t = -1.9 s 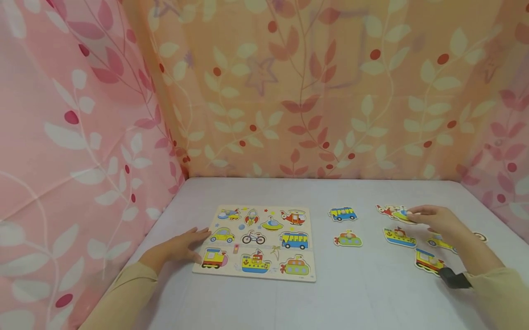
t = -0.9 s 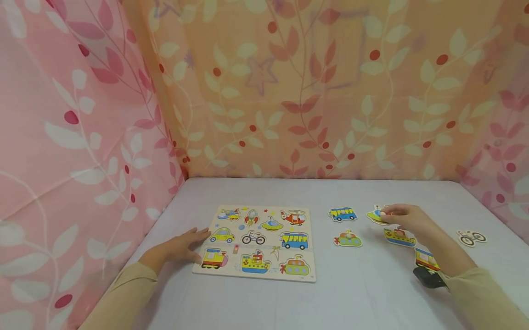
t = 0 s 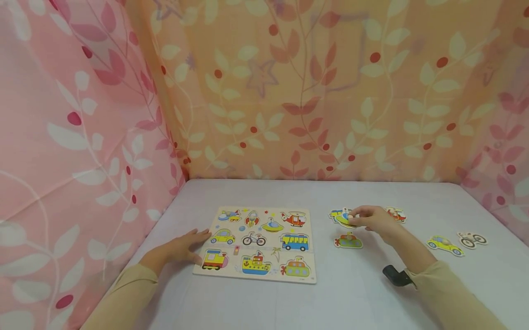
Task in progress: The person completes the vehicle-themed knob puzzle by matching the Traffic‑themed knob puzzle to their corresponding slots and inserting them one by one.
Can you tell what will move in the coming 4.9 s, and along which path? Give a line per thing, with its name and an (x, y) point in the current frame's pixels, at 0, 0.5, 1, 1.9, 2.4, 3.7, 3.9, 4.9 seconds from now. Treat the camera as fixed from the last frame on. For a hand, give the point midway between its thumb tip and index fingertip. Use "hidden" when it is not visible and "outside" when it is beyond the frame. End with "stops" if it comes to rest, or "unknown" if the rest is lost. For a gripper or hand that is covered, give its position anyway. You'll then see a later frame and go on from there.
yellow and blue UFO puzzle piece: (345, 218) (328, 219) (308, 220) (292, 223) (282, 224) (271, 225) stops
right hand: (348, 220) (328, 220) (310, 221) (294, 224) (282, 224) (272, 228) (275, 225) (323, 212)

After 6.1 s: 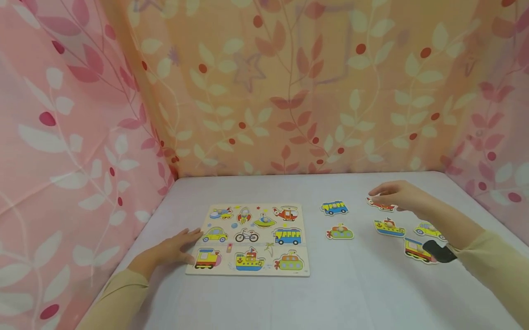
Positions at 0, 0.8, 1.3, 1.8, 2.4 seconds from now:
right hand: (371, 199) (410, 207) (422, 212) (398, 206) (384, 203)

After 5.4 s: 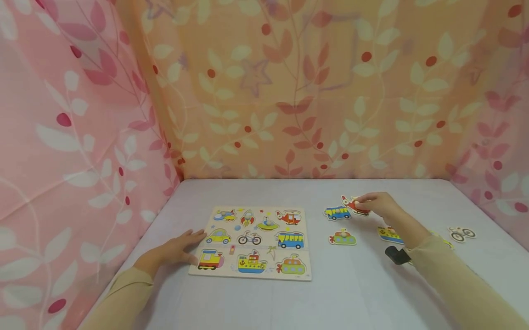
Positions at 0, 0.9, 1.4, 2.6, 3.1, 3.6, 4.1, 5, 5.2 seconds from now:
red helicopter puzzle piece: (357, 206) (330, 211) (316, 215) (291, 218) stops
right hand: (356, 204) (328, 210) (314, 214) (291, 219) (286, 217) (286, 217) (292, 216) (345, 211) (357, 210)

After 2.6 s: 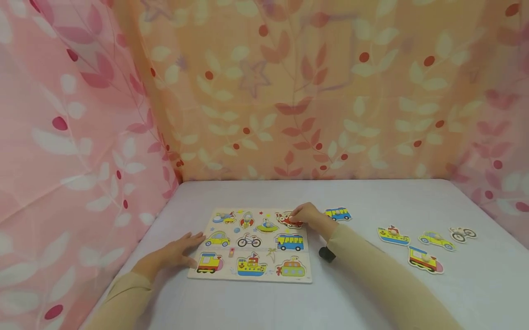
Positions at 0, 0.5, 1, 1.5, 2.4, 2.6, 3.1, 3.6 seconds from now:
right hand: (290, 220) (286, 219) (286, 218) (291, 218) (345, 212) (357, 211) (387, 217) (413, 224)

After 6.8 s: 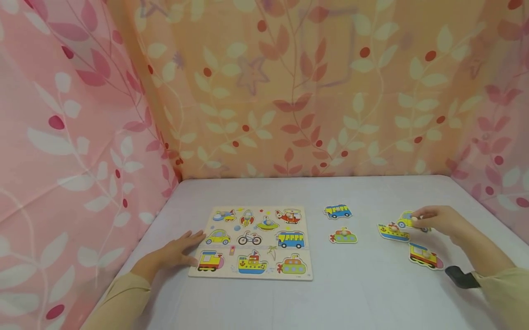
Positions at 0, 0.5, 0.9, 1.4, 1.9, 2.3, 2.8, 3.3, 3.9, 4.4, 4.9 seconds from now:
yellow car puzzle piece: hidden hidden (390, 217) (378, 216) (358, 218) (341, 219) (326, 219) (309, 222) (287, 228) (270, 231) (257, 233)

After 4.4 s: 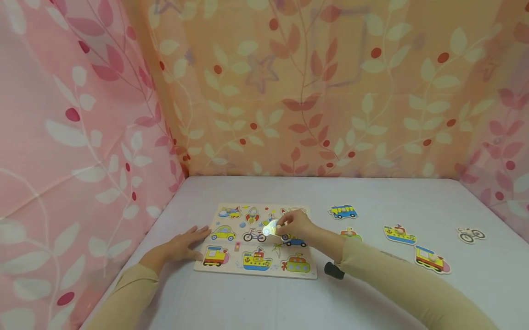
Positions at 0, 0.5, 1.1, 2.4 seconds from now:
yellow car puzzle piece: (275, 228) (263, 230) (252, 231) (228, 232)
right hand: (275, 230) (262, 232) (252, 233) (227, 230)

